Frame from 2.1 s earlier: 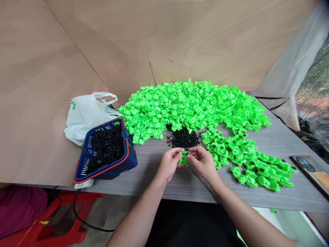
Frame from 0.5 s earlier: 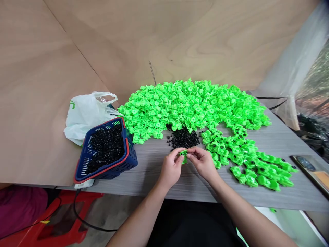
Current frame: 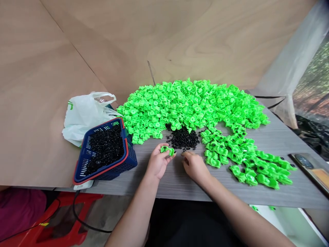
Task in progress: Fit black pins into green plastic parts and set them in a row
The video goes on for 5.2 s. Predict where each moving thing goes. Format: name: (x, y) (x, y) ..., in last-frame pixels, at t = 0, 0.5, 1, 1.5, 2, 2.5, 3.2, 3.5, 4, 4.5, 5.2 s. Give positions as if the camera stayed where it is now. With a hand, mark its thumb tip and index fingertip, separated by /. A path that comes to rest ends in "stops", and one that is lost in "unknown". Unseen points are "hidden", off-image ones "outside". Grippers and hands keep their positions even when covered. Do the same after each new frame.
green plastic part: (168, 151) (170, 153) (170, 153) (174, 151) (174, 154) (173, 153) (175, 153) (179, 155) (230, 142) hidden hidden
left hand: (171, 151)/(168, 145) (171, 152)/(166, 152) (173, 153)/(172, 146) (177, 153)/(176, 145) (174, 150)/(175, 147) (172, 150)/(174, 147) (173, 150)/(175, 146) (178, 151)/(178, 152) (158, 139)/(157, 132) (158, 138)/(159, 136) (170, 144)/(168, 136)
right hand: (186, 161)/(181, 156) (176, 154)/(174, 154) (178, 150)/(174, 149) (178, 153)/(175, 153) (178, 153)/(174, 154) (179, 153)/(176, 153) (178, 152)/(177, 149) (180, 154)/(177, 151) (226, 143)/(226, 137) (196, 153)/(193, 151) (185, 149)/(182, 151)

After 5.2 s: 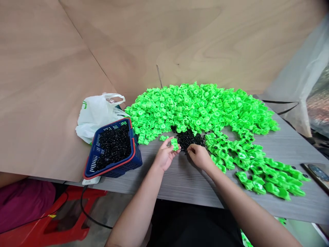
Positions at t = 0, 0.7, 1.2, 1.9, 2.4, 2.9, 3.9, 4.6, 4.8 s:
green plastic part: (175, 144) (185, 150) (184, 150) (184, 152) (186, 151) (185, 151) (185, 152) (186, 152) (179, 148)
left hand: (176, 145)/(174, 137) (187, 153)/(187, 144) (187, 153)/(187, 145) (184, 150)/(186, 146) (185, 152)/(187, 146) (185, 151)/(187, 146) (184, 151)/(186, 147) (187, 153)/(190, 148) (182, 150)/(179, 145)

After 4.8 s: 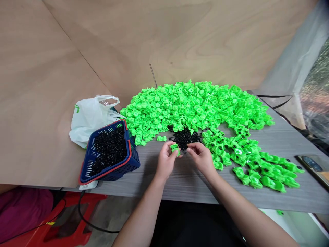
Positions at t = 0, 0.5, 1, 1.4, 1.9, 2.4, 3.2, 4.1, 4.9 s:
green plastic part: (175, 148) (169, 152) (176, 154) (179, 152) (180, 152) (180, 154) (180, 153) (204, 144) hidden
left hand: (179, 150)/(175, 145) (171, 151)/(166, 148) (177, 152)/(173, 150) (181, 154)/(180, 145) (183, 154)/(182, 146) (181, 151)/(182, 147) (181, 152)/(181, 148) (175, 147)/(174, 146) (164, 145)/(163, 140)
right hand: (188, 150)/(187, 147) (186, 152)/(186, 153) (186, 147)/(187, 147) (185, 154)/(182, 156) (184, 153)/(179, 155) (184, 153)/(179, 155) (184, 154)/(182, 150) (200, 149)/(201, 143) (219, 142)/(220, 136)

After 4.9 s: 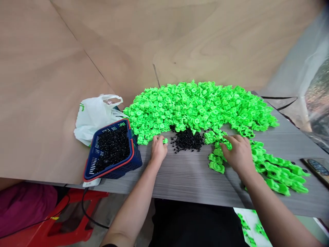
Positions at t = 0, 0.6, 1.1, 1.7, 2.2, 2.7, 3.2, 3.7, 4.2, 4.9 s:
green plastic part: (164, 141) (163, 139) (162, 143) (166, 143) (176, 147) (177, 150) (177, 149) (178, 151) (164, 151) (168, 150)
left hand: (166, 144)/(165, 139) (164, 140)/(163, 136) (161, 141)/(161, 137) (165, 141)/(164, 137) (175, 144)/(176, 140) (177, 145)/(178, 142) (178, 147)/(179, 143) (178, 149)/(180, 145) (168, 149)/(165, 144) (169, 150)/(163, 150)
right hand: (221, 143)/(223, 137) (176, 156)/(175, 156) (176, 145)/(173, 145) (180, 139)/(178, 140) (181, 144)/(178, 146) (181, 146)/(177, 149) (181, 148)/(180, 145) (180, 149)/(180, 147) (179, 158)/(175, 151) (177, 149)/(175, 148)

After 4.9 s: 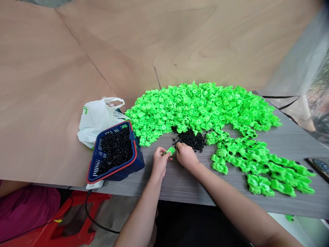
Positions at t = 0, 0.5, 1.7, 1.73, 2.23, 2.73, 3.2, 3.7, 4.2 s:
green plastic part: (171, 151) (173, 150) (178, 153) (178, 153) (177, 153) (178, 152) (170, 150) (170, 149) (216, 135)
left hand: (171, 151)/(165, 151) (175, 151)/(173, 143) (181, 152)/(180, 145) (180, 152)/(180, 145) (177, 150)/(180, 147) (177, 151)/(180, 147) (173, 149)/(169, 145) (173, 148)/(171, 143) (215, 140)/(216, 134)
right hand: (179, 150)/(177, 149) (183, 143)/(179, 142) (182, 151)/(179, 153) (182, 151)/(179, 153) (182, 153)/(180, 152) (181, 153)/(179, 149) (186, 154)/(182, 150) (183, 156)/(181, 156) (183, 155)/(180, 156)

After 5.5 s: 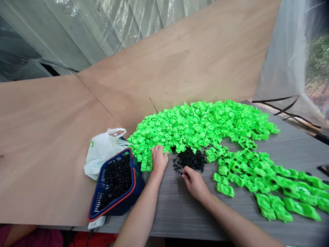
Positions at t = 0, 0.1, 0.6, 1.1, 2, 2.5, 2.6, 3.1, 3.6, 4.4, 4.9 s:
green plastic part: hidden (163, 153) (176, 173) (180, 174) (182, 177) (180, 176) (180, 177) (181, 177) (168, 177) (170, 177) (177, 176)
left hand: (167, 152)/(166, 149) (168, 152)/(165, 151) (181, 173)/(177, 168) (184, 176)/(183, 165) (181, 173)/(183, 168) (180, 173)/(182, 169) (180, 174)/(182, 169) (181, 173)/(182, 169) (172, 174)/(170, 168) (171, 175)/(168, 169) (180, 177)/(178, 169)
right hand: (185, 175)/(184, 177) (185, 174)/(184, 177) (187, 168)/(186, 167) (184, 173)/(182, 176) (185, 175)/(182, 176) (183, 175)/(183, 171) (182, 175)/(183, 172) (182, 175)/(184, 174) (190, 176)/(185, 173) (181, 171)/(180, 173) (183, 167)/(180, 168)

